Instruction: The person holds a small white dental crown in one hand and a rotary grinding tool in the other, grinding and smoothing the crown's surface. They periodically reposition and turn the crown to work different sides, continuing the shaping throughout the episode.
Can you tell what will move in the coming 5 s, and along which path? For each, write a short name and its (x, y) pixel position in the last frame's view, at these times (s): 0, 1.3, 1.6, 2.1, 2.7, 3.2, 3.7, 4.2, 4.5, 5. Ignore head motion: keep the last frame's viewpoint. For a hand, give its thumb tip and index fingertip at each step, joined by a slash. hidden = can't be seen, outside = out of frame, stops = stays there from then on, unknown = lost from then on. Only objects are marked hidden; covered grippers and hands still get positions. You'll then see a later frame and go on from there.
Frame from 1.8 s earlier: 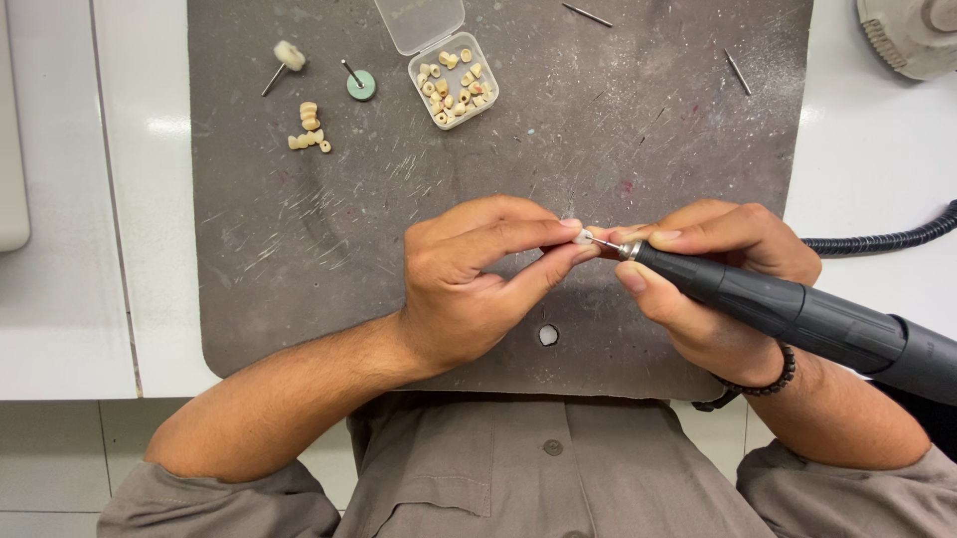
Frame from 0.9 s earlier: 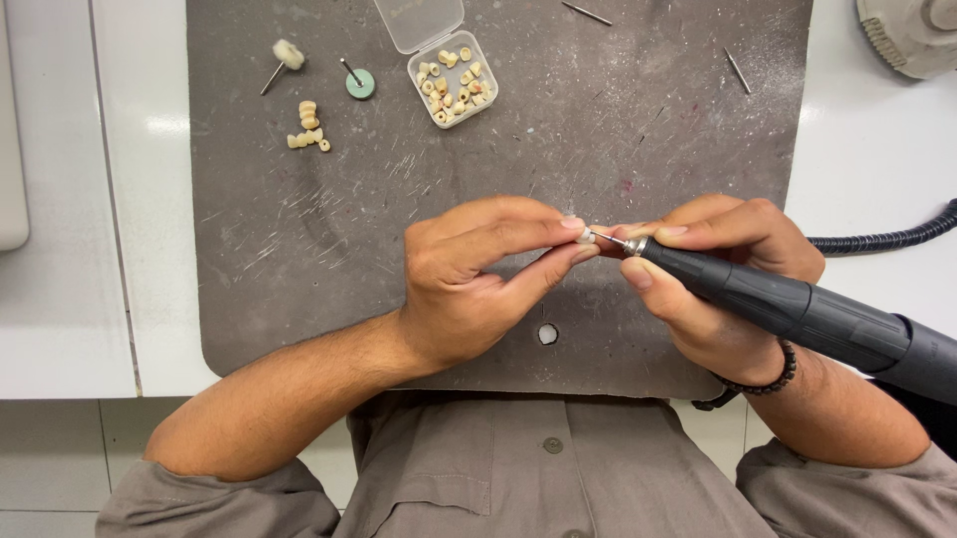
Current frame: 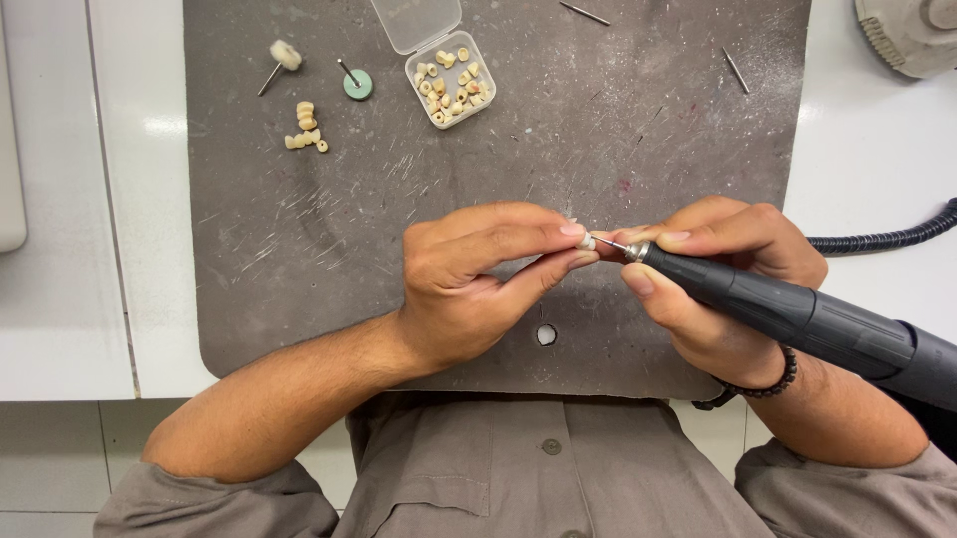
small white dental crown: (588, 242) (577, 228) (581, 234) (591, 257) (597, 260) (592, 248) (587, 251) (584, 259) stops
black rotary grinding tool: (801, 317) (789, 321) (752, 333) (744, 344) (744, 344) (751, 330) (801, 316) (800, 326) stops
left hand: (576, 257)/(573, 230) (556, 228)/(585, 217) (558, 233)/(590, 222) (569, 262)/(601, 247) (574, 269)/(601, 242) (576, 272)/(591, 236) (579, 275)/(590, 236) (581, 274)/(589, 241) (581, 276)/(587, 243) (583, 280)/(582, 247)
right hand: (639, 263)/(679, 239) (699, 274)/(698, 203) (641, 277)/(668, 220) (615, 276)/(665, 233) (611, 276)/(663, 229) (638, 267)/(659, 215) (638, 276)/(660, 247) (639, 287)/(669, 257) stops

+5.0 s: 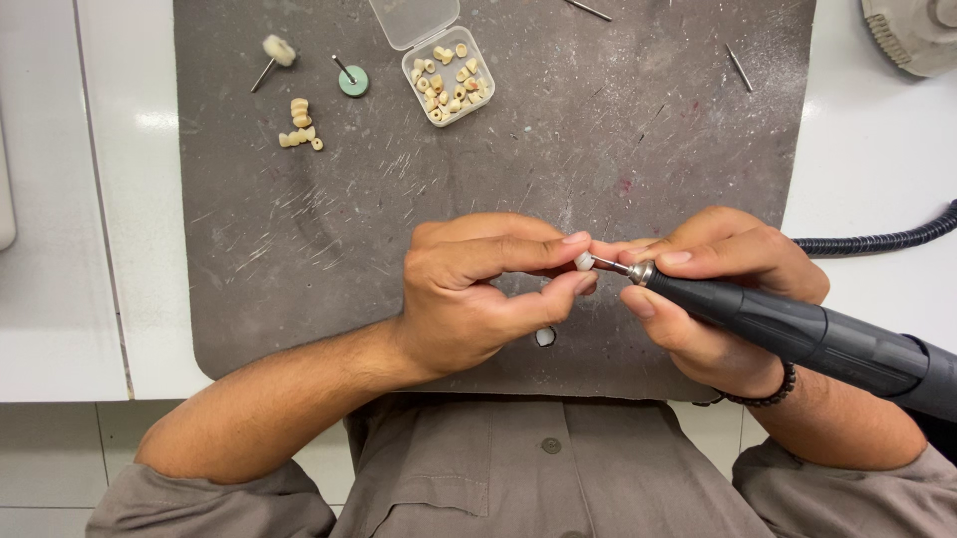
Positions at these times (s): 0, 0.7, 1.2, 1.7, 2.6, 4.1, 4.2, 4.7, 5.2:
small white dental crown: (585, 262) (582, 249) (589, 261) (587, 257) (586, 260) (590, 283) (591, 283) (589, 277) (588, 270)
black rotary grinding tool: (799, 333) (798, 321) (807, 306) (804, 305) (803, 308) (802, 367) (802, 365) (804, 361) (799, 355)
left hand: (583, 278)/(583, 245) (583, 268)/(582, 226) (585, 276)/(588, 243) (582, 274)/(584, 241) (583, 274)/(584, 245) (581, 297)/(590, 271) (577, 295)/(589, 269) (573, 288)/(587, 261) (579, 289)/(588, 257)
right hand: (635, 287)/(668, 258) (634, 269)/(670, 246) (645, 275)/(673, 245) (640, 276)/(669, 246) (640, 278)/(669, 248) (630, 316)/(673, 283) (629, 313)/(671, 283) (633, 309)/(670, 274) (633, 303)/(671, 272)

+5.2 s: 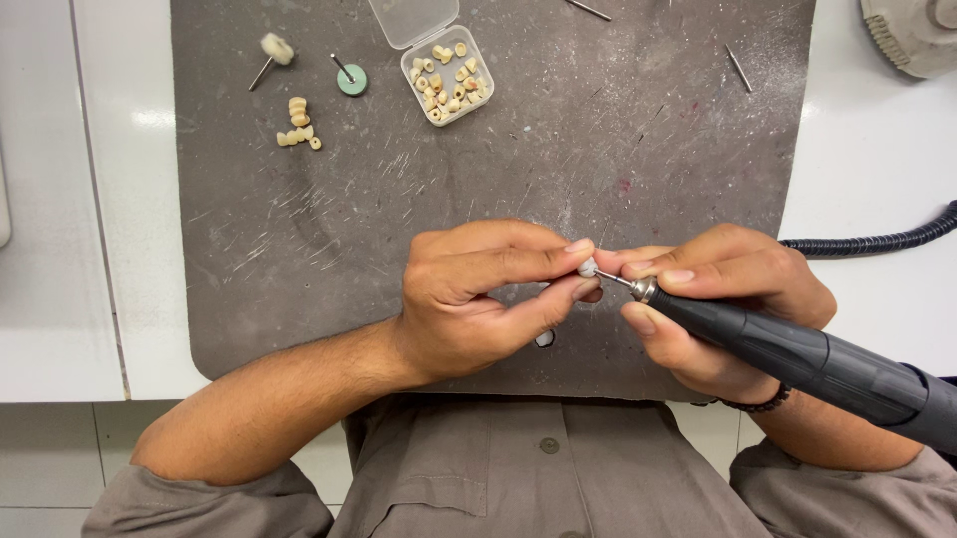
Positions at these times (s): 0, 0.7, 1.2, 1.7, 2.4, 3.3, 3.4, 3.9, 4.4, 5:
black rotary grinding tool: (799, 354) (792, 353) (793, 352) (790, 352) (789, 352) (800, 340) (800, 329) (797, 346) (799, 351) (794, 345)
left hand: (578, 287)/(588, 255) (575, 284)/(582, 256) (575, 281)/(583, 256) (574, 280)/(580, 254) (576, 276)/(582, 254) (579, 275)/(579, 239) (574, 281)/(577, 237) (582, 282)/(585, 241) stops
right hand: (633, 301)/(671, 270) (629, 302)/(665, 270) (630, 299)/(670, 268) (627, 301)/(663, 270) (627, 302)/(665, 267) (645, 291)/(678, 260) (643, 284)/(676, 258) (638, 294)/(677, 261) (642, 297)/(681, 263) (634, 293)/(671, 261)

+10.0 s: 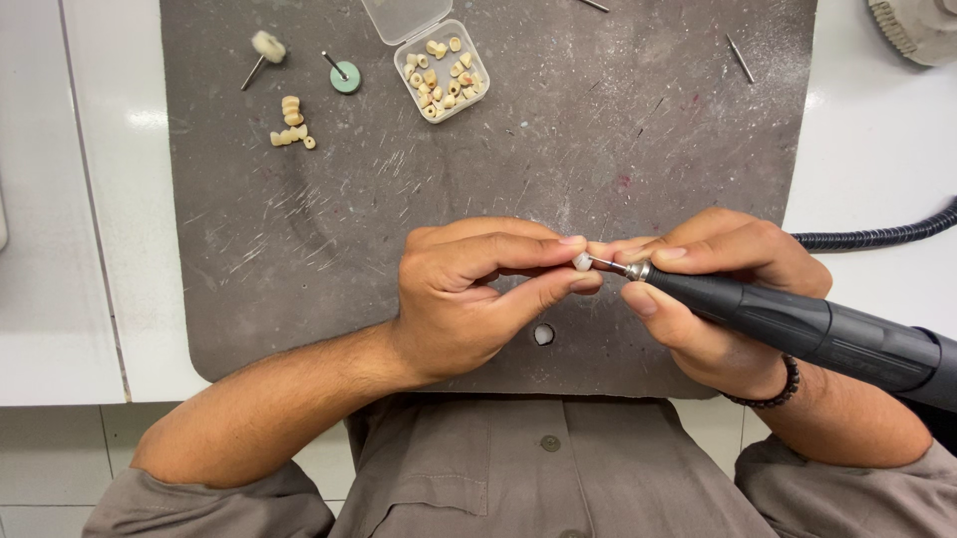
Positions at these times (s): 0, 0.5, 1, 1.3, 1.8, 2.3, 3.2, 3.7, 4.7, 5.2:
small white dental crown: (582, 262) (583, 262) (582, 262) (582, 263) (583, 263) (591, 287) (588, 293) stops
black rotary grinding tool: (797, 324) (799, 322) (798, 323) (796, 326) (798, 328) (809, 356) (801, 372) stops
left hand: (576, 278)/(575, 248) (578, 276)/(578, 246) (575, 277)/(577, 247) (578, 278)/(578, 248) (578, 278)/(578, 248) (581, 298)/(586, 270) (578, 303)/(581, 277) stops
right hand: (633, 282)/(664, 253) (639, 277)/(670, 251) (637, 283)/(667, 255) (636, 284)/(667, 255) (637, 286)/(667, 257) (650, 319)/(688, 283) (634, 330)/(675, 292) (636, 321)/(676, 288) (638, 334)/(679, 298) (632, 328)/(675, 293)

